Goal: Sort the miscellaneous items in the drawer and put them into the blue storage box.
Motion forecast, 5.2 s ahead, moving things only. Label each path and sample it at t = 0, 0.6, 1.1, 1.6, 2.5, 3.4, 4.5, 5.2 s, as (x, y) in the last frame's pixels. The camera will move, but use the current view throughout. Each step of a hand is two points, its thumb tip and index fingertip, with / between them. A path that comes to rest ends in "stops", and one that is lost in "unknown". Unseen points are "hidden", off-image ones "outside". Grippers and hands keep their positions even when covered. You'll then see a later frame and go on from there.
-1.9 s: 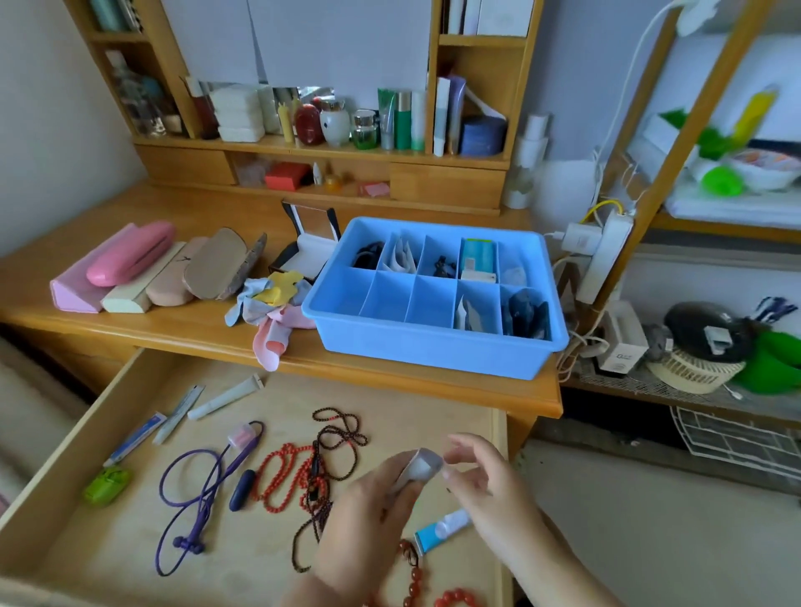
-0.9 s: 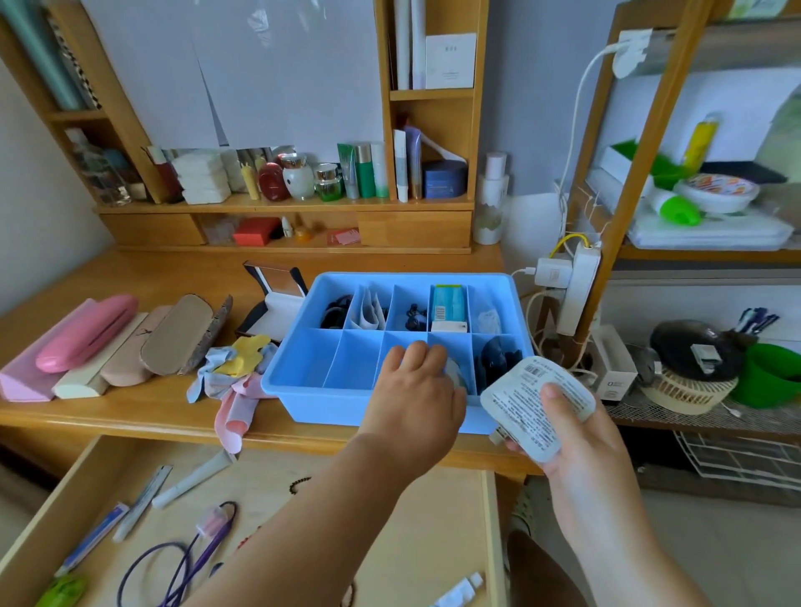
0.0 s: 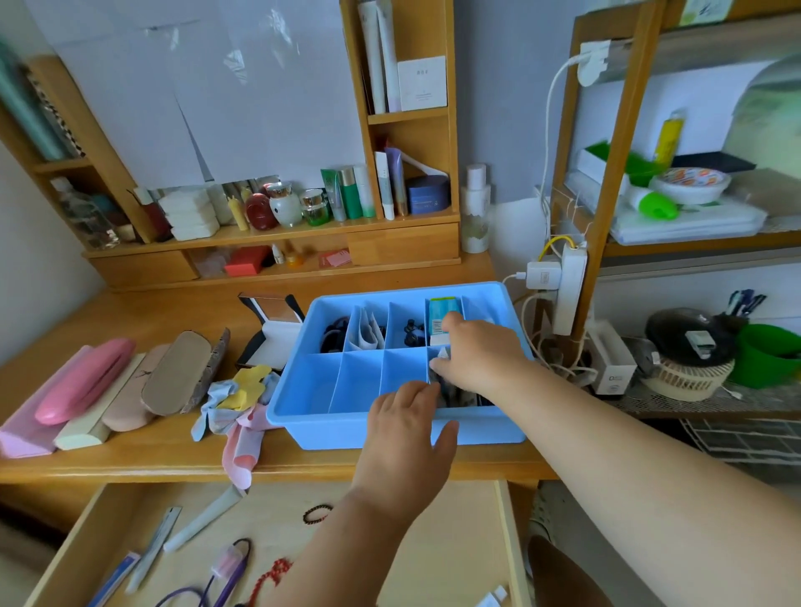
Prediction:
flat white rounded packet: (442, 357) (448, 372) (444, 379) (444, 379) (444, 379) hidden hidden hidden
light blue tube with white cap: (492, 599) (492, 599) outside (430, 521) (407, 384) (407, 384) hidden hidden
plain white tube: (203, 518) (203, 518) (203, 518) (203, 518) (203, 518) (274, 531) (395, 388) (395, 388)
slim dark blue and white tube: (114, 579) (114, 579) (114, 579) (114, 579) (114, 579) (114, 579) (95, 596) (205, 552)
slim silvery white tube: (153, 548) (153, 548) (153, 548) (153, 548) (153, 548) (153, 548) (153, 548) (221, 517)
left hand: (453, 416)/(438, 380) (465, 428)/(448, 375) outside outside outside/(276, 582) (236, 564)/(247, 547) (140, 578)/(142, 557) (195, 558)/(198, 540)
right hand: (433, 353)/(447, 334) (449, 373)/(447, 377) outside (407, 522)/(406, 528) outside/(323, 588) (285, 562)/(284, 531) (378, 404)/(400, 401) (326, 477)/(328, 451)

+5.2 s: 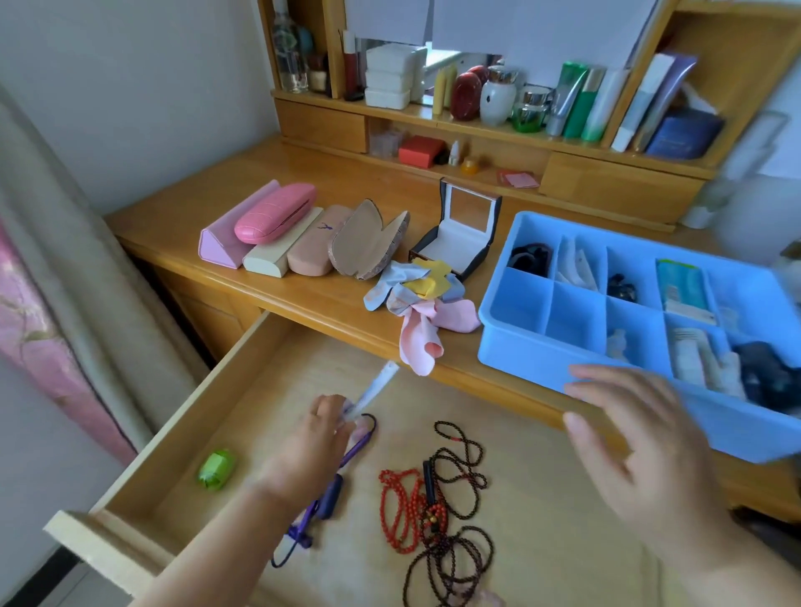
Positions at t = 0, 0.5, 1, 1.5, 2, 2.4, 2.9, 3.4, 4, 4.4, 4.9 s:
slim dark blue and white tube: (347, 412) (624, 392) (629, 342) stops
slim silvery white tube: (373, 389) (408, 498) (424, 511) (684, 359) (619, 345) stops
purple neckband earphones: (328, 482) (328, 482) (328, 482) (328, 482) (328, 482) (328, 482) (338, 464) (325, 488) stops
lime green pencil sharpener: (217, 468) (217, 468) (217, 468) (217, 468) (217, 468) (217, 468) (217, 468) (217, 468) (215, 451) (203, 437) (211, 454)
long dark brown bead necklace: (452, 523) (452, 523) (452, 523) (452, 523) (452, 523) (452, 523) (443, 524) (453, 559) stops
left hand: (347, 415)/(348, 400) (411, 488)/(424, 496) (437, 532)/(450, 525) (459, 504)/(479, 499) (416, 554)/(432, 552) (417, 575)/(445, 556) (354, 524)/(379, 477) (260, 495)/(275, 469) (226, 486)/(245, 453) (204, 470)/(230, 437) (200, 463)/(216, 421)
right hand: (565, 407)/(559, 380) (660, 395)/(667, 421) (641, 359)/(632, 336) (715, 367)/(695, 350) (623, 445)/(607, 433) outside outside/(429, 592) (578, 471)/(602, 435) (479, 405)/(502, 380) (382, 363)/(401, 339) (356, 438)/(355, 417)

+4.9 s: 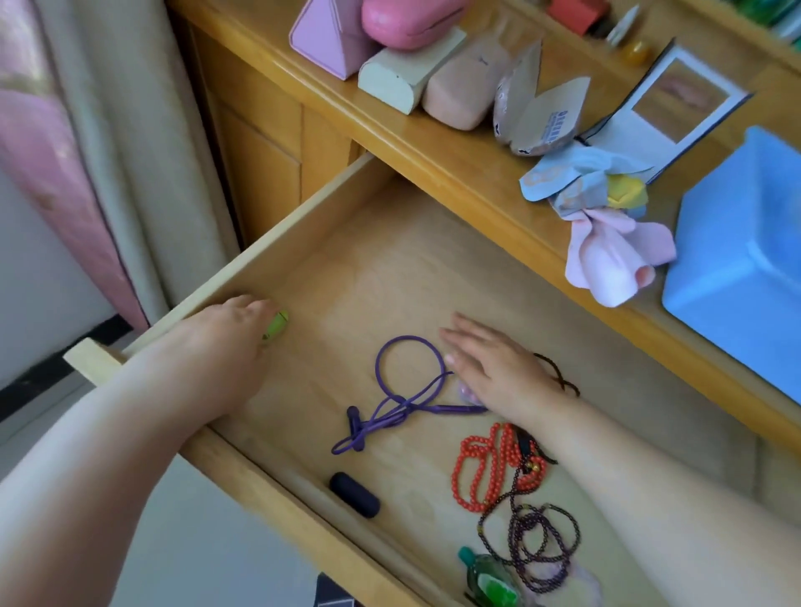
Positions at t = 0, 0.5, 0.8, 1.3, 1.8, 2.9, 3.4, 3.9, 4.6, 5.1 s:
purple neckband earphones: (403, 398) (403, 398) (423, 403) (427, 411) stops
small translucent pink box: (468, 393) (468, 393) (468, 393) (468, 393) (468, 393) (468, 393) (468, 393) (491, 393) (689, 492) (599, 570)
lime green pencil sharpener: (274, 327) (324, 363) (428, 431) (513, 521) (493, 526) (493, 526) (493, 526) (493, 526) (546, 552) (582, 568)
small bottle of green oil: (492, 582) (492, 582) (492, 582) (492, 582) (497, 593) outside outside outside outside outside
string of small red beads: (493, 464) (493, 464) (517, 497) (537, 500) (578, 530) outside stops
long dark brown bead necklace: (536, 513) (541, 513) (560, 541) (590, 551) (637, 577) (674, 604) stops
slim black stick: (524, 447) (520, 454) (535, 484) (543, 488) (563, 508) stops
left hand: (260, 335)/(280, 287) (321, 368)/(327, 340) (431, 437)/(422, 401) (483, 513)/(506, 461) (489, 599)/(488, 549) (510, 467)/(534, 464) (483, 448)/(505, 440) (493, 398)/(503, 365) (541, 474)/(563, 439) (596, 604)/(577, 543)
right hand: (446, 353)/(438, 327) (533, 485)/(519, 438) (588, 556)/(576, 549) (558, 559)/(544, 512) (624, 538)/(609, 517) outside outside outside (686, 491)/(671, 453) (599, 561)/(584, 553)

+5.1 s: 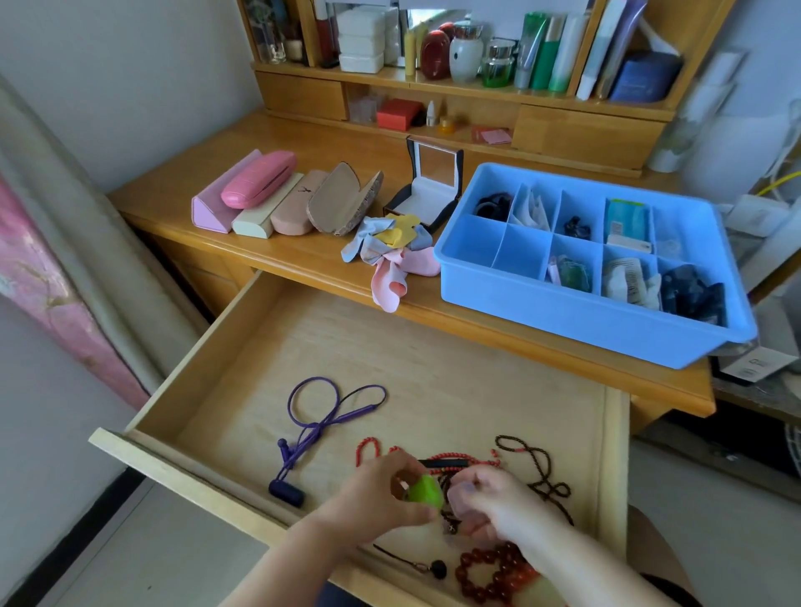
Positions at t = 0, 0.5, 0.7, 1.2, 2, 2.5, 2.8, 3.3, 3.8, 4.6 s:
purple neckband earphones: (323, 419) (330, 407) (337, 408) (432, 427) (466, 455) (465, 417) (471, 432) (466, 450) (450, 443) (448, 447)
small translucent pink box: (463, 499) (438, 541) stops
lime green pencil sharpener: (425, 493) (408, 515) stops
left hand: (437, 515)/(429, 479) (319, 425)/(312, 399) (320, 403)/(327, 415) (427, 413)/(449, 421) (468, 444)/(468, 419) (454, 443)/(454, 418) (455, 439)/(467, 434) (436, 427)/(446, 445) (384, 402)/(376, 399) (403, 418)/(418, 402)
right hand: (457, 491)/(448, 489) (459, 482)/(460, 459) (460, 468)/(454, 457) (437, 395)/(410, 397) (466, 441)/(444, 398) (475, 441)/(460, 414) (473, 433)/(459, 421) (511, 416)/(509, 404) (523, 426)/(509, 407) (500, 402)/(491, 353)

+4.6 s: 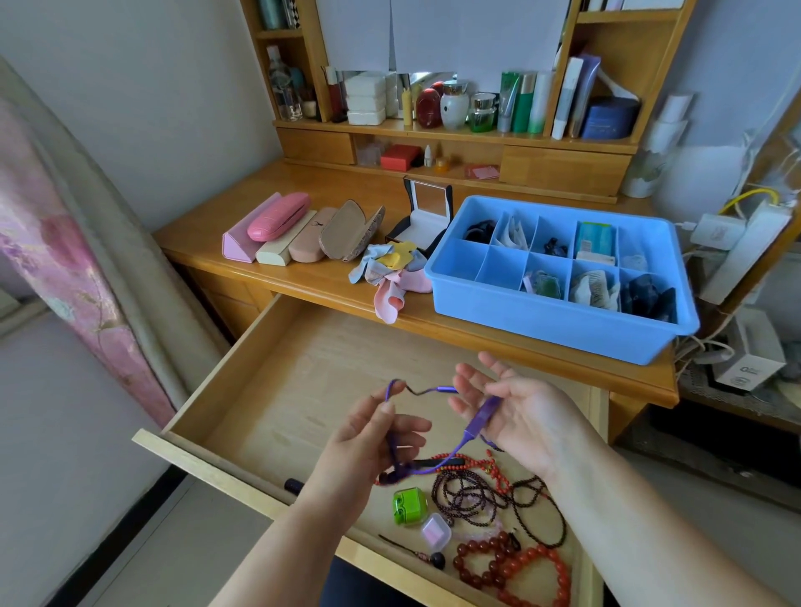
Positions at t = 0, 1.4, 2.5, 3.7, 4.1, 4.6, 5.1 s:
purple neckband earphones: (436, 429) (452, 436) (449, 436) (457, 456) (454, 447) (456, 459) (461, 457)
left hand: (396, 405)/(410, 393) (424, 381)/(433, 370) (418, 361)/(430, 395) (442, 380)/(465, 391) (446, 377)/(454, 379) (463, 395)/(448, 375) (452, 404)/(468, 386)
right hand: (479, 390)/(472, 351) (469, 417)/(460, 403) (442, 398)/(429, 396) (453, 406)/(441, 349) (445, 403)/(439, 395) (461, 393)/(449, 407) (465, 384)/(458, 382)

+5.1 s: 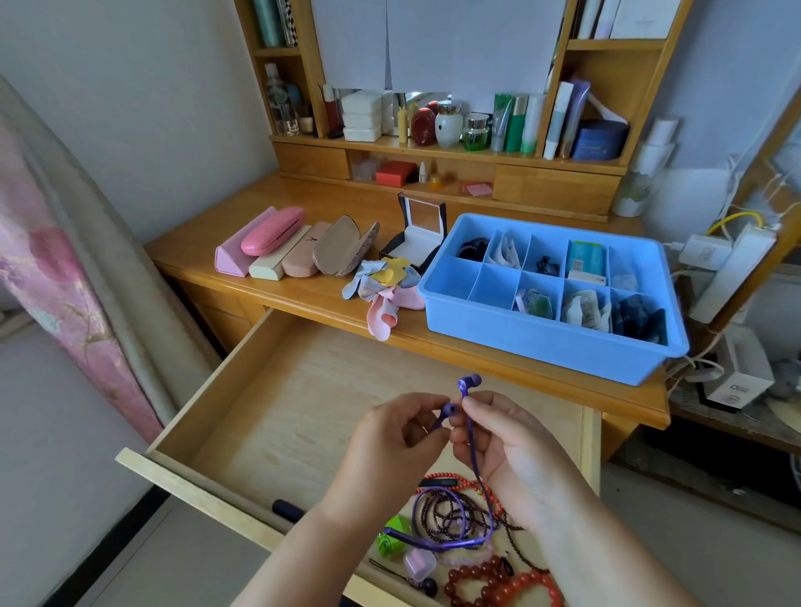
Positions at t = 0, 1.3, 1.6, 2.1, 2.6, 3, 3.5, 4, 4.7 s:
purple neckband earphones: (453, 482) (456, 402) (435, 419) (450, 436) (484, 430) (499, 410) (504, 380) (479, 247) (502, 288)
left hand: (444, 427)/(461, 409) (428, 427)/(431, 432) (451, 395)/(448, 404) (410, 345)/(425, 355) (462, 454)/(463, 465) (519, 428)/(512, 404) (504, 399)/(531, 351) (478, 267)/(493, 250) (527, 306)/(512, 294)
right hand: (457, 407)/(451, 405) (565, 317)/(564, 308) (509, 379)/(535, 351) (431, 437)/(434, 448) (494, 372)/(493, 377) (495, 352)/(503, 377) (495, 335)/(485, 335) (548, 268)/(527, 275) (546, 299)/(542, 316)

